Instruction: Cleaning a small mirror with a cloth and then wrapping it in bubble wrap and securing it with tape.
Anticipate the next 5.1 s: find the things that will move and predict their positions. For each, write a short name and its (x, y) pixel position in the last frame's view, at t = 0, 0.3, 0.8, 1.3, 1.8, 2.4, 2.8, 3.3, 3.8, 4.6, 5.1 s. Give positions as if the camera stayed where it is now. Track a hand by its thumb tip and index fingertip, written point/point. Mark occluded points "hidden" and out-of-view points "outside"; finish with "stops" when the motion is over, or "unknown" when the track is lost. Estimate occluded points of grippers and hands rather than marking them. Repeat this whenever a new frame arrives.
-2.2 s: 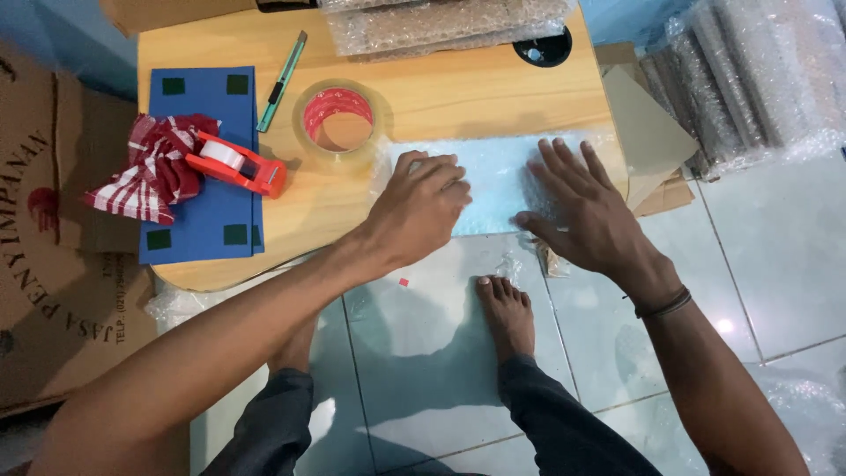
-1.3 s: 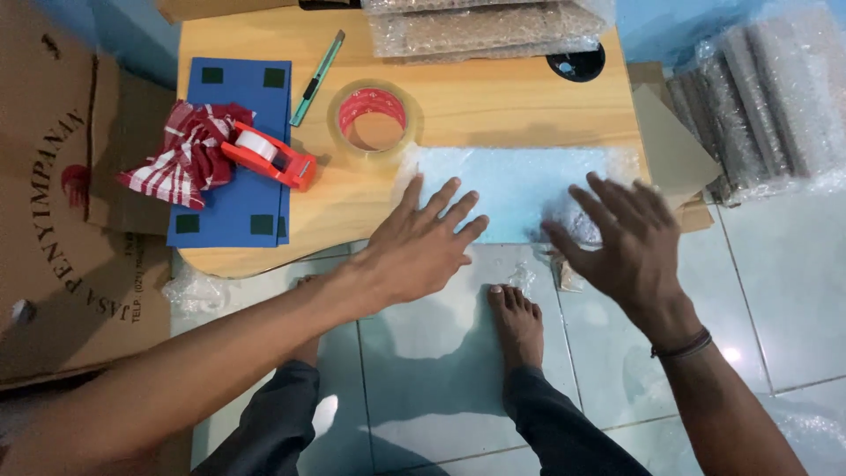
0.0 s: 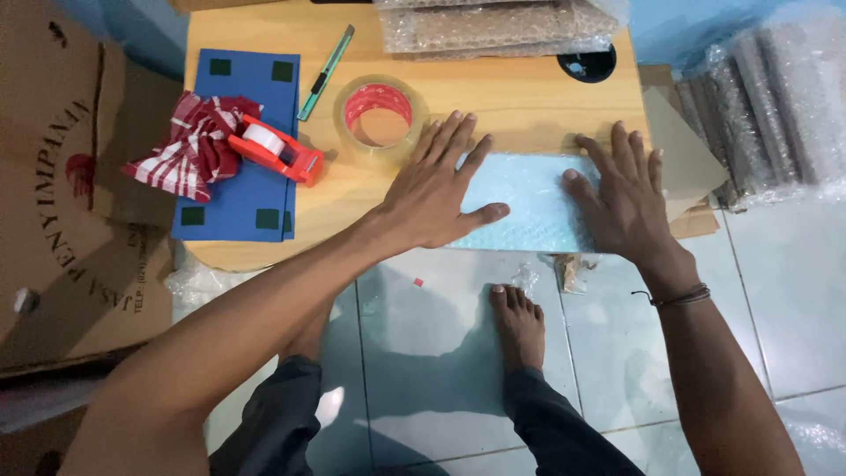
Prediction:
bubble-wrapped light blue mirror: (526, 201) (543, 192) stops
red tape dispenser: (278, 151) (278, 151) (278, 151) (294, 146) (310, 141) (435, 215) (443, 215) (442, 197) (463, 191) (468, 198) (472, 203)
left hand: (508, 207)/(487, 141) (514, 196)/(504, 119) (498, 244)/(510, 173) (371, 168)/(380, 116) (281, 165)/(297, 131) (411, 195)/(419, 193) (422, 189)/(430, 186) (411, 188)/(420, 178) (413, 194)/(447, 157) (410, 200)/(451, 159) (424, 215)/(465, 170)
right hand: (568, 168)/(581, 137) (580, 176)/(607, 136) (556, 221)/(552, 183) (570, 226)/(575, 212) (536, 242)/(533, 226) (460, 252)/(458, 219) (457, 254)/(457, 242) (481, 250)/(475, 261) (513, 255)/(517, 267) (519, 239)/(530, 261) (528, 244)/(541, 260)

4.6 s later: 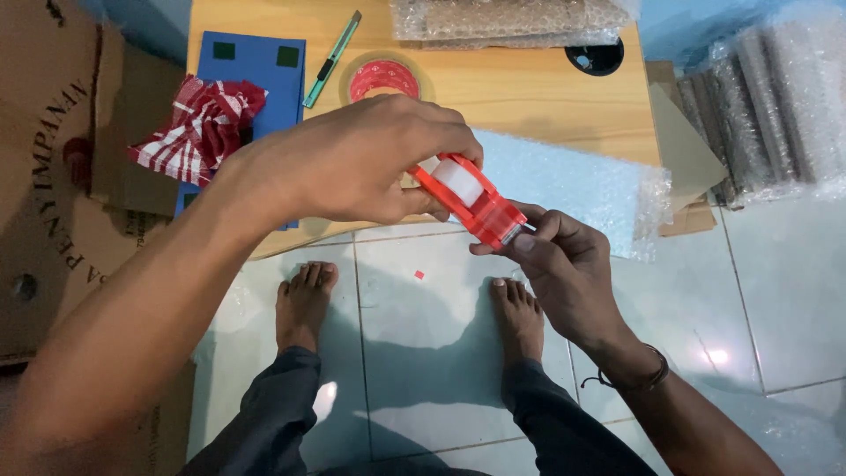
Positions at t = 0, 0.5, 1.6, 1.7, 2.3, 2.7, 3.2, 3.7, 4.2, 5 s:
red tape dispenser: (472, 198) (477, 204) (276, 148) (284, 149) stops
small piece of clear tape: (525, 229) (533, 233) (588, 240) (583, 239) (536, 227) (509, 218) (518, 200) (509, 214) hidden hidden
left hand: (413, 200)/(455, 159) (428, 216)/(470, 170) (278, 191)/(261, 91) (330, 185)/(334, 102) (476, 240)/(496, 199) (477, 239)/(496, 201) (478, 237)/(496, 198) (474, 241)/(501, 198) (467, 243)/(510, 200) (476, 242)/(526, 218)
right hand: (523, 241)/(535, 263) (532, 246)/(546, 262) (587, 252)/(588, 244) (582, 249)/(581, 242) (540, 233)/(534, 230) (519, 220)/(542, 189) (523, 200)/(564, 187) (520, 210)/(553, 198) (522, 224)/(551, 212) (626, 205)/(641, 215)

